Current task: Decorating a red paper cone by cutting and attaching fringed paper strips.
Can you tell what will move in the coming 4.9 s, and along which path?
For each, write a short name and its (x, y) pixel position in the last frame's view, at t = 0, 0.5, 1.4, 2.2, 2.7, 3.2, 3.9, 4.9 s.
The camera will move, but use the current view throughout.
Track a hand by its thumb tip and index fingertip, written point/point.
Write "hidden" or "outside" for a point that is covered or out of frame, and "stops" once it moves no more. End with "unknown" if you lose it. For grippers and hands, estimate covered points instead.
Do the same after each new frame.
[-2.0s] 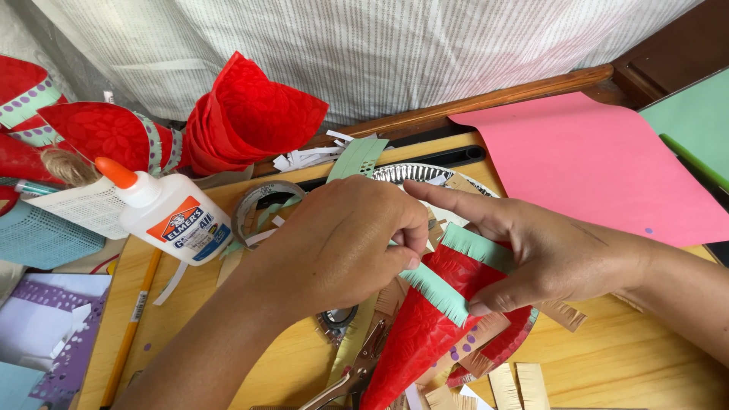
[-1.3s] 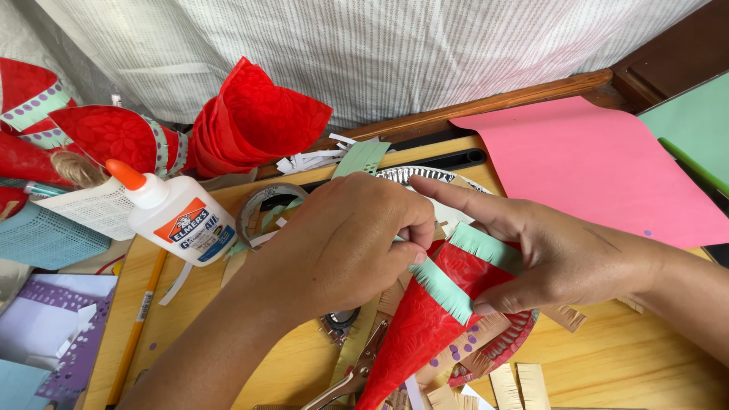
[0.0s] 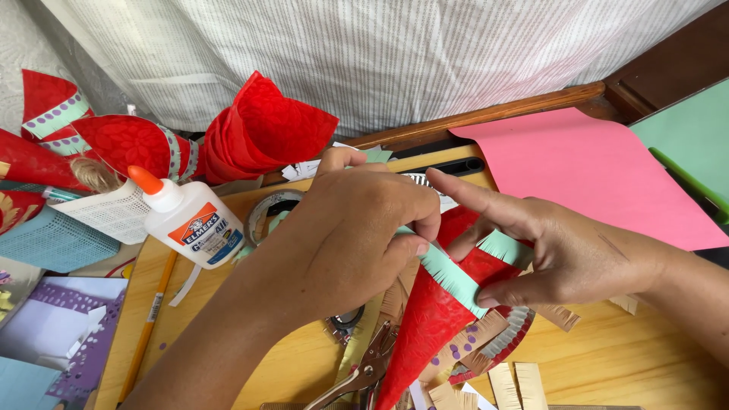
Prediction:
red paper cone: (439, 305) (424, 310) (425, 317) (424, 316) (426, 316) (442, 256) (455, 219) (464, 192)
mint green fringed paper strip: (445, 273) (449, 279) (450, 293) (451, 284) (452, 284) (435, 276) (438, 234) (449, 224)
left hand: (402, 238)/(403, 256) (417, 235)/(432, 246) (419, 235)/(462, 249) (414, 242)/(451, 255) (426, 251)/(464, 242) (414, 251)/(445, 233) (419, 219)/(430, 216) (446, 195)/(444, 221)
right hand: (485, 300)/(430, 178) (473, 318)/(417, 210) (468, 312)/(428, 271) (454, 307)/(434, 289) (456, 307)/(427, 274) (443, 287)/(420, 247) (441, 249)/(439, 201) (457, 224)/(459, 177)

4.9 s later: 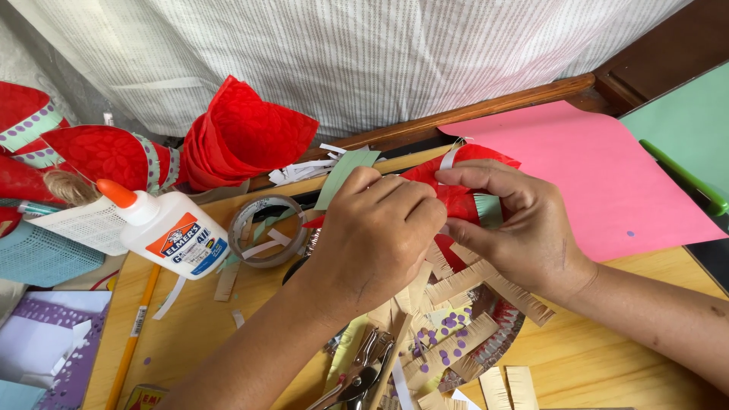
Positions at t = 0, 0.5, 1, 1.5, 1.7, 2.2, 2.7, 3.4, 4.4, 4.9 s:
red paper cone: (447, 194) (446, 195) (447, 196) (446, 197) (445, 198) (444, 200) (446, 205) (441, 230) (441, 237) (438, 229)
mint green fringed paper strip: (433, 226) (438, 220) hidden hidden hidden hidden hidden (425, 244) (426, 248) (421, 240)
white tape backing strip: (449, 158) (445, 159) (441, 165) (439, 165) (438, 165) (436, 168) (431, 172) hidden hidden hidden
left hand: (427, 198)/(425, 225) (417, 199)/(416, 222) (419, 205)/(419, 230) (424, 208)/(419, 233) (416, 216)/(417, 237) (414, 220)/(416, 243) (414, 226)/(418, 249) (411, 220)/(404, 233) (411, 216)/(409, 230) (409, 227)/(409, 222)
right hand: (442, 225)/(442, 177) (436, 226)/(438, 177) (442, 224)/(438, 173) (437, 228)/(432, 176) (436, 227)/(433, 171) (437, 228)/(430, 174) (436, 233)/(427, 179) (431, 265)/(422, 157) (435, 267)/(424, 154) (429, 251)/(425, 154)

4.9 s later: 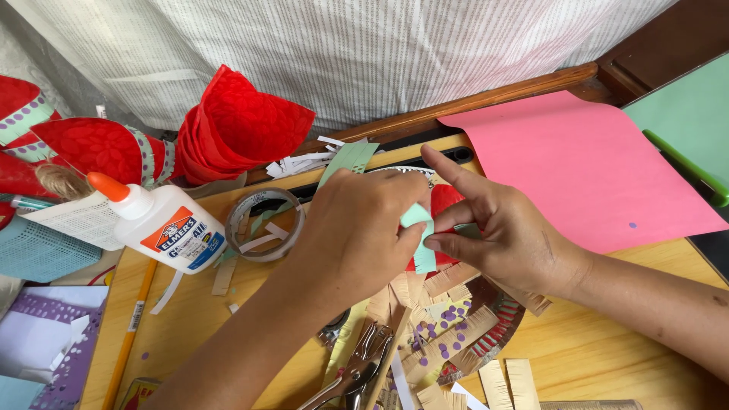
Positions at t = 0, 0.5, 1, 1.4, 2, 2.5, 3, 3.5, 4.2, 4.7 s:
red paper cone: (439, 222) (437, 229) (432, 238) (436, 228) (416, 218) (409, 223) (433, 222) (405, 265) (408, 265) (432, 217)
mint green fringed paper strip: (421, 233) (418, 220) (415, 225) (423, 222) (439, 188) (448, 274) (526, 289) (454, 246) (458, 293) (451, 290)
white tape backing strip: hidden hidden hidden hidden hidden (429, 193) (454, 211) (437, 233) (433, 231) (429, 188)
left hand: (409, 220)/(409, 215) (415, 218)/(417, 202) (408, 208)/(412, 157) (413, 207)/(410, 148) (440, 225)/(453, 153) (418, 177)/(417, 189) (427, 202)/(469, 149) (435, 202)/(412, 219) (423, 201)/(432, 198) (412, 214)/(409, 235)
right hand: (430, 244)/(426, 146) (426, 257)/(425, 144) (442, 207)/(439, 182) (431, 258)/(415, 170) (433, 249)/(414, 191) (445, 233)/(454, 237) (448, 242)/(477, 269) (457, 242)/(459, 215) (454, 243)/(455, 252) (460, 228)/(460, 243)

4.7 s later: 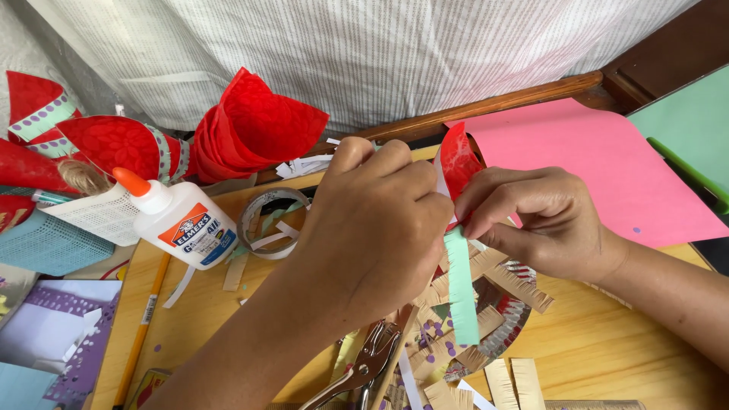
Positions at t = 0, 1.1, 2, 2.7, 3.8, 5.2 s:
red paper cone: (444, 216) (445, 209) (425, 240) (428, 247) (455, 216) (488, 180)
mint green fringed paper strip: (461, 287) (483, 302) (487, 278) (519, 272) (518, 229) (531, 236)
white tape backing strip: (442, 188) (440, 185) (433, 181) (422, 197) (437, 139) (495, 140)
left hand: (425, 212)/(422, 233) (450, 218)/(424, 231) (427, 195)/(418, 212) (435, 211)/(437, 213) (457, 157)/(455, 164) (480, 157)/(469, 166)
right hand: (470, 228)/(470, 241) (465, 235)/(473, 248) (465, 221)/(474, 231) (463, 225)/(464, 200) (486, 161)/(484, 142) (516, 185)/(531, 110)

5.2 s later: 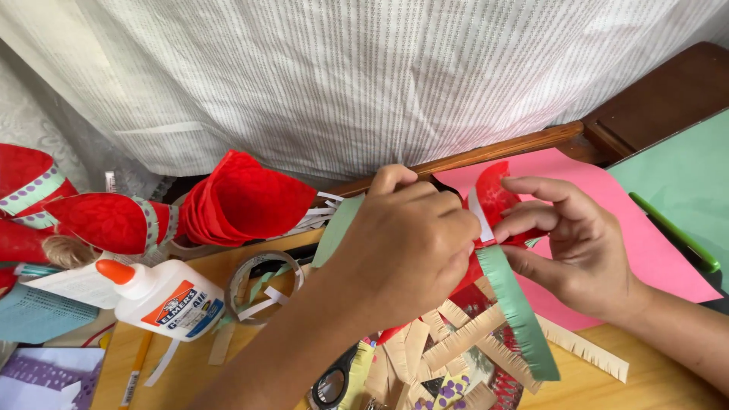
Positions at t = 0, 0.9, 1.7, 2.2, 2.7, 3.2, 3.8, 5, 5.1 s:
red paper cone: (473, 256) (492, 258) (487, 263) (456, 280) (449, 283) (478, 256) (438, 285) stops
mint green fringed paper strip: (518, 312) (529, 342) (524, 343) (544, 341) (543, 344) (522, 323) (450, 235) (444, 239) (444, 240)
white tape backing strip: (478, 216) (483, 222) (477, 224) (457, 239) hidden hidden hidden hidden hidden
left hand: (464, 238)/(453, 249) (468, 230)/(466, 266) (469, 243)/(462, 270) (417, 223)/(428, 229) (334, 158)/(317, 197) (473, 296)/(478, 256) (459, 238)/(461, 247) (445, 237)/(449, 230) (445, 235)/(447, 229)
right hand: (502, 256)/(512, 185) (503, 277)/(531, 192) (495, 277)/(520, 193) (495, 277)/(503, 189) (499, 277)/(502, 190) (492, 268)/(495, 185) (481, 277)/(485, 187) (477, 284)/(483, 180) (476, 285)/(484, 179)

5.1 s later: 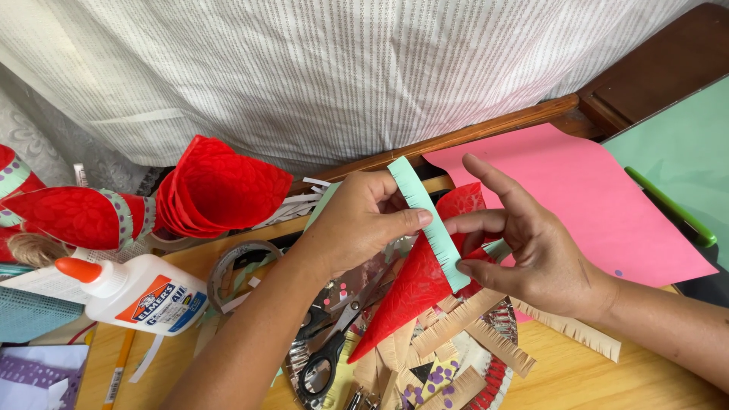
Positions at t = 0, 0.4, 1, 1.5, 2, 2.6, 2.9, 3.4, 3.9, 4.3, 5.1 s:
red paper cone: (424, 273) (422, 274) (445, 302) (480, 325) (461, 321) (463, 320) (476, 322) (483, 328) (480, 333) (478, 330) (465, 329)
mint green fringed paper strip: (429, 223) (431, 225) (454, 234) (460, 261) (452, 263) (453, 266) (458, 267) (454, 275) (457, 293) (459, 285) (448, 280)
left hand: (430, 219)/(433, 212) (431, 220)/(436, 209) (448, 212)/(440, 208) (425, 213)/(447, 245) (428, 250)/(434, 257) (425, 256)/(422, 262) (438, 260)/(435, 260) (446, 218)/(441, 252) (456, 284)/(445, 289) (437, 283)/(435, 284) (452, 251)/(420, 272)
right hand: (464, 269)/(470, 157) (465, 270)/(471, 158) (473, 262)/(471, 152) (502, 284)/(450, 189) (482, 276)/(441, 197) (474, 273)/(444, 186) (476, 272)/(447, 186) (464, 276)/(443, 182) (463, 292)/(428, 201) (477, 281)/(438, 187) (474, 274)/(442, 181)

